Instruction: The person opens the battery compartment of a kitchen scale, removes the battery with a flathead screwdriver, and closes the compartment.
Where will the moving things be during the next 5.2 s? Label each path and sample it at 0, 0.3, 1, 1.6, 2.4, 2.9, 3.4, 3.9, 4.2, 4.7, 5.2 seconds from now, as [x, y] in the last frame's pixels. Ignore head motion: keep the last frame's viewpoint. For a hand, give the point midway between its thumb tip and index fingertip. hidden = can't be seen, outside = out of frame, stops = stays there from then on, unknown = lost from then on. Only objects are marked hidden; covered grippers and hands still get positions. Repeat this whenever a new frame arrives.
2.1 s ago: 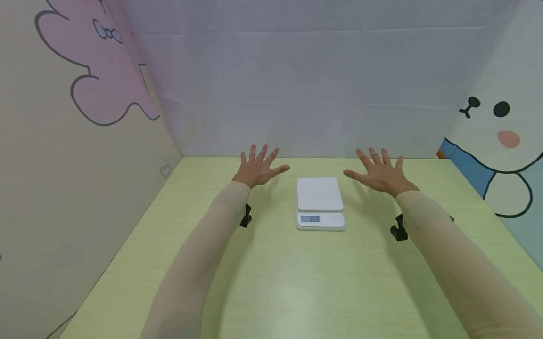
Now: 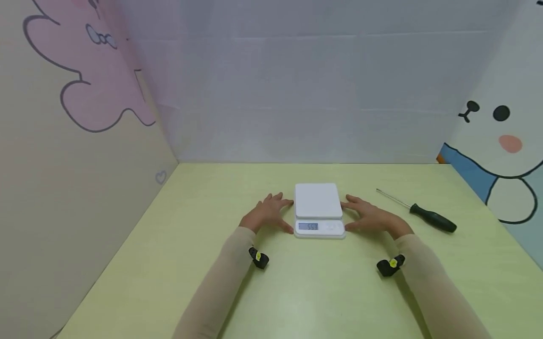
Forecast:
white kitchen scale: [319, 210] [318, 211] [319, 207] [321, 199] [321, 190] [319, 187] [319, 183] [318, 183] [319, 184] [318, 187] [319, 198]
right hand: [341, 216] [340, 215] [343, 212] [347, 205] [347, 196] [343, 188] [343, 187] [342, 192] [342, 192] [343, 193] [342, 201]

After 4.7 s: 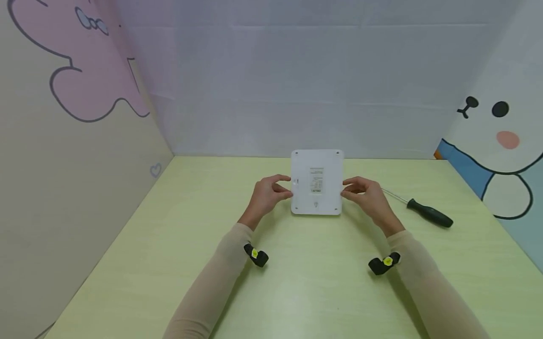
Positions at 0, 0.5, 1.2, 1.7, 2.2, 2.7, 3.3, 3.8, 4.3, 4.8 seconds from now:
white kitchen scale: [316, 182] [317, 193] [317, 202] [318, 203] [317, 203] [317, 203] [318, 201] [316, 201] stops
left hand: [291, 187] [291, 196] [292, 204] [292, 204] [289, 183] [295, 176] [289, 179] [281, 186] [278, 196] [280, 197]
right hand: [341, 188] [339, 196] [340, 205] [339, 204] [342, 219] [329, 234] [335, 227] [340, 219] [341, 214] [343, 208]

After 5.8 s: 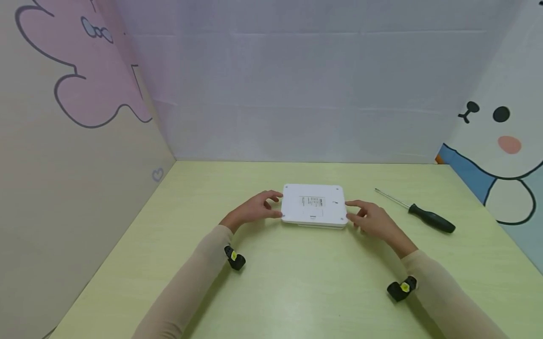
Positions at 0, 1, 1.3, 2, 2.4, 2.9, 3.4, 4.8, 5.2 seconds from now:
small white battery cover: [313, 213] [313, 213] [308, 211] [308, 209] [308, 208] [309, 206] [316, 207] [369, 217] [370, 217]
left hand: [282, 205] [295, 204] unknown
right hand: [344, 209] [315, 214] [314, 214] [315, 216] [314, 217] [314, 214] [321, 213] [375, 223] [376, 224]

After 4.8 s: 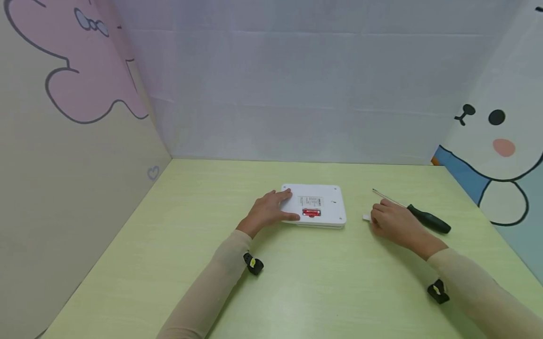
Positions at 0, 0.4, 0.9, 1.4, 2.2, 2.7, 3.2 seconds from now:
black-handled flathead screwdriver: [416, 212] [416, 212] [416, 212] [413, 211] [414, 211] [402, 195] [370, 188]
right hand: [373, 223] [374, 224] [387, 210] [407, 209] [413, 214] [403, 198] [376, 191]

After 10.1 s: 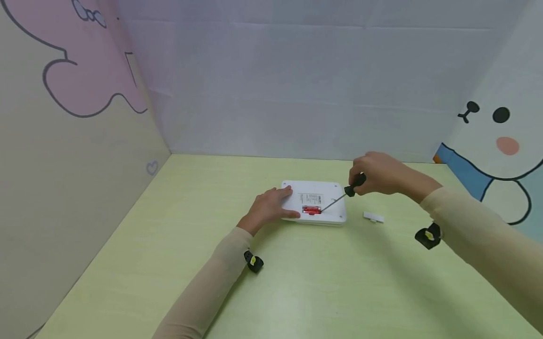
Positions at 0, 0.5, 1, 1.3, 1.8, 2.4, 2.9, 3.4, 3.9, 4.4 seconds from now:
black-handled flathead screwdriver: [350, 191] [363, 199] [366, 206] [367, 209] [368, 207] [403, 184] [418, 200] [418, 204] stops
right hand: [354, 191] [365, 199] [368, 206] [369, 210] [371, 208] [404, 187] [420, 200] [419, 204] [401, 187] [327, 203]

